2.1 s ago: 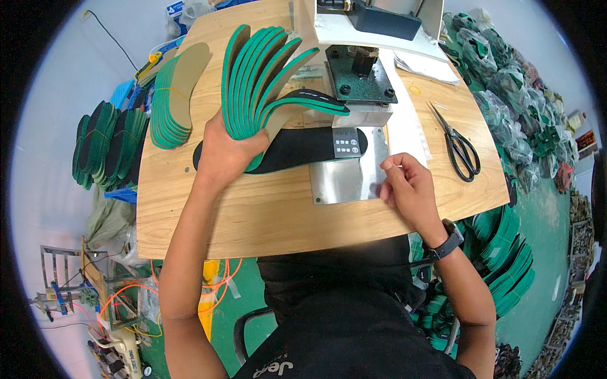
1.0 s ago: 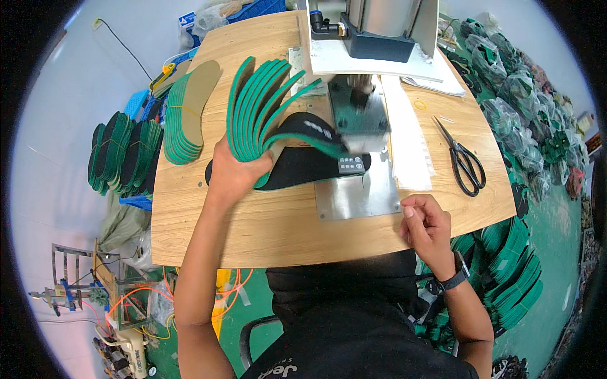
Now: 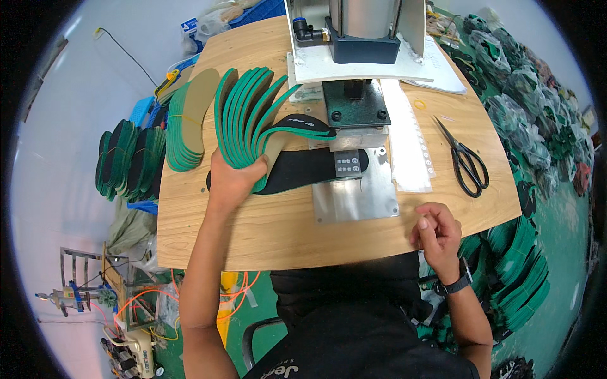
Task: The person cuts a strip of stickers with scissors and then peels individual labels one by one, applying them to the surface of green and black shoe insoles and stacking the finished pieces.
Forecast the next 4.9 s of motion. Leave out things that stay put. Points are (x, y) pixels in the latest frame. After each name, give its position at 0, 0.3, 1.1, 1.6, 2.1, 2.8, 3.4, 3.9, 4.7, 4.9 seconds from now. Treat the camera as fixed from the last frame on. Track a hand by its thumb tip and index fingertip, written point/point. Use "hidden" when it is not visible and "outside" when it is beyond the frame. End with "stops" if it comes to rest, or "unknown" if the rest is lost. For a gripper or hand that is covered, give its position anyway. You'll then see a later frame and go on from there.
green and black insole stack: (275, 153) (273, 155) (276, 177) (282, 194) (269, 211) (276, 234) (487, 141) stops
green and black insole stack with tan underside: (190, 119) (190, 119) (190, 119) (190, 119) (190, 119) (184, 117) (187, 126) (272, 226) (302, 248) (278, 236)
short clear label strip: (348, 164) (348, 164) (348, 164) (383, 173) (385, 203) (395, 212) stops
yellow rubber band: (185, 117) (185, 117) (185, 117) (185, 117) hidden hidden hidden hidden (314, 317) (321, 298)
left hand: (263, 157)/(256, 143) (262, 160)/(255, 147) (263, 187)/(257, 167) (269, 209)/(264, 168) (265, 229)/(253, 196) (181, 165)/(170, 143) (185, 124)/(167, 121) (261, 241)/(266, 221) (293, 277)/(282, 244) (249, 266)/(246, 242)
right hand: (419, 220)/(419, 211) (420, 224)/(419, 216) (366, 231)/(369, 207) (415, 189)/(412, 183) (374, 230)/(375, 193) (308, 260)/(308, 215) (488, 132)/(498, 129) (301, 295)/(296, 274) (343, 346)/(349, 338) (345, 354)/(337, 348)

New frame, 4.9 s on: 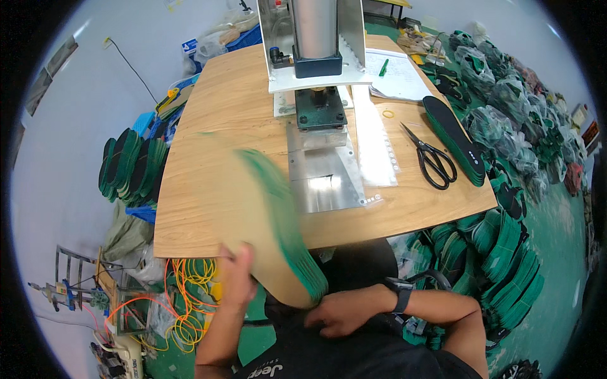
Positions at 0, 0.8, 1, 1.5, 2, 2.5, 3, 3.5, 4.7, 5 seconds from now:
green and black insole stack with tan underside: (264, 226) (259, 308) (248, 240) (267, 217) (279, 218) (282, 220) (280, 212) (280, 208) (279, 205) (278, 182)
yellow rubber band: (296, 274) (315, 207) (318, 193) (332, 193) (340, 191) (348, 189) (355, 186) (353, 176) (364, 187) (364, 169)
left hand: (236, 244)/(235, 228) (275, 281)/(289, 266) (162, 211)/(204, 194) (240, 235)/(220, 182) (245, 248)/(226, 204) (246, 250)/(229, 209) (247, 244)/(231, 204) (228, 209)/(223, 190) (239, 237)/(208, 181) (240, 216)/(214, 163)
right hand: (324, 337)/(317, 334) (319, 304)/(286, 285) (293, 263)/(295, 216) (319, 232)/(307, 199) (329, 233)/(325, 188) (334, 235)/(328, 187) (335, 223)/(331, 180) (327, 201)/(333, 179) (337, 217)/(343, 176) (335, 193)/(343, 158)

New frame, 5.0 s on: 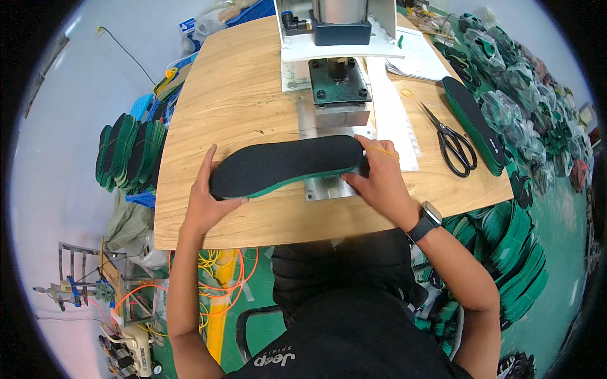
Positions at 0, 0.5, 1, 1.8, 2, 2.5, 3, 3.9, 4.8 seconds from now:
green and black insole stack with tan underside: (286, 165) (284, 147) stops
black scissors: (451, 141) (451, 141) (451, 141) (448, 138) (449, 147) (406, 265) (390, 264) (449, 141) (449, 141)
short clear label strip: hidden hidden hidden (364, 179) (361, 179) (352, 185) (375, 209) (365, 251) hidden
small cut logo label: hidden hidden hidden hidden hidden hidden hidden (372, 291) (336, 191)
yellow rubber band: (381, 151) (383, 135) (423, 164) hidden hidden hidden hidden (406, 238) (386, 175)
left hand: (244, 203)/(214, 146) (244, 181)/(215, 128) (211, 192)/(196, 173) (357, 216)/(364, 212) (346, 213)/(353, 212) (334, 216)/(337, 224) (351, 233)/(347, 241) (364, 274)/(356, 283) (313, 202)/(320, 185)
right hand: (350, 177)/(359, 139) (346, 155)/(358, 123) (394, 177)/(394, 157) (457, 157)/(464, 143) (456, 162)/(462, 145) (412, 308)/(392, 249) (401, 296)/(381, 259) (392, 266)/(382, 230) (358, 195)/(349, 202)

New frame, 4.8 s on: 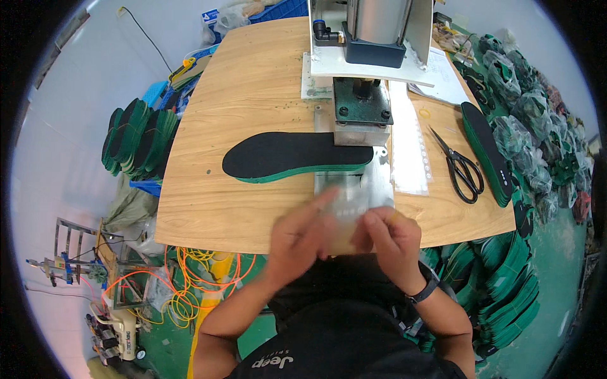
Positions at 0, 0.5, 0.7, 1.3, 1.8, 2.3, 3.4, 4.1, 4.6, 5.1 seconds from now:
small cut logo label: (349, 210) (356, 157) (356, 154) (353, 153) (355, 149) stops
long clear label strip: (413, 144) (413, 144) (413, 144) (413, 144) (413, 144) (413, 144) (428, 153) (398, 254) (365, 282) (354, 264)
yellow rubber band: (399, 197) (390, 165) (385, 168) (368, 180) (370, 181) (449, 177) (461, 136) (429, 245) hidden hidden
left hand: (324, 217)/(333, 200) (305, 172)/(301, 132) (306, 172)/(301, 130) (303, 172)/(301, 129) (305, 173)/(300, 128) (300, 165)/(294, 115) (345, 215)/(359, 218) (388, 315)/(397, 300) (374, 275)/(391, 230) (350, 225)/(358, 221)
right hand: (369, 216)/(360, 221) (371, 159)/(365, 174) (374, 158)/(369, 174) (358, 191)/(354, 158) (358, 189)/(356, 159) (426, 179)/(429, 156) (442, 141)/(441, 141) (414, 252)/(402, 242) (366, 321)/(372, 313) (465, 181)/(472, 162)

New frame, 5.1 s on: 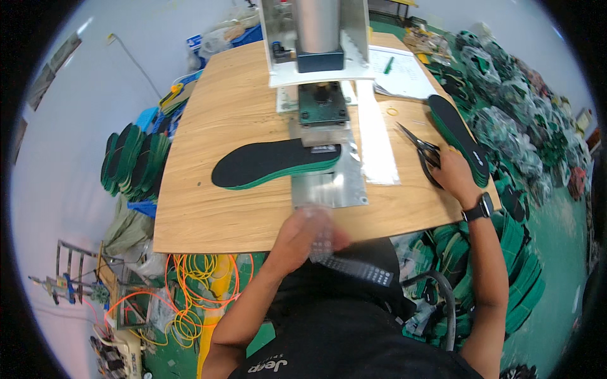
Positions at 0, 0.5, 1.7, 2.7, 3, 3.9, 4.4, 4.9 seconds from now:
black scissors: (427, 154) (398, 254) (411, 264) (431, 158) stops
long clear label strip: (330, 254) (330, 250) (355, 263) (360, 219) (319, 239) (324, 195) stops
left hand: (321, 218)/(329, 215) (315, 227)/(328, 226) (348, 249)/(353, 257) (296, 180)/(290, 143) (285, 176)/(284, 141) (274, 147)/(271, 149) (273, 146)/(270, 151) (277, 150)/(271, 154)
right hand: (436, 169)/(440, 150) (407, 301)/(389, 233) (400, 283)/(398, 234) (364, 214)/(366, 206) (332, 245)/(332, 244) (330, 167)/(333, 183) (328, 166)/(333, 181) (331, 168)/(339, 181)

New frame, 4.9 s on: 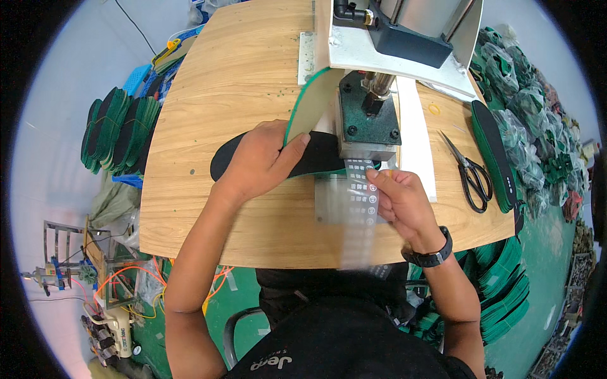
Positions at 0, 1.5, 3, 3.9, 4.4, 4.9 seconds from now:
green and black insole stack with tan underside: (296, 152) (296, 148) (290, 145) (306, 153) (283, 144) (288, 148)
long clear label strip: (359, 210) (360, 206) (356, 206) (355, 214) (359, 208) (377, 218)
left hand: (305, 140)/(294, 141) (295, 121)/(298, 125) (281, 118)/(282, 128) (314, 174)/(314, 123) (273, 132)/(278, 126) (281, 138)/(280, 138)
right hand: (371, 172)/(379, 192) (371, 175)/(375, 195) (367, 177)/(368, 194) (369, 177)/(372, 197) (373, 174)/(374, 189) (400, 184)/(400, 197)

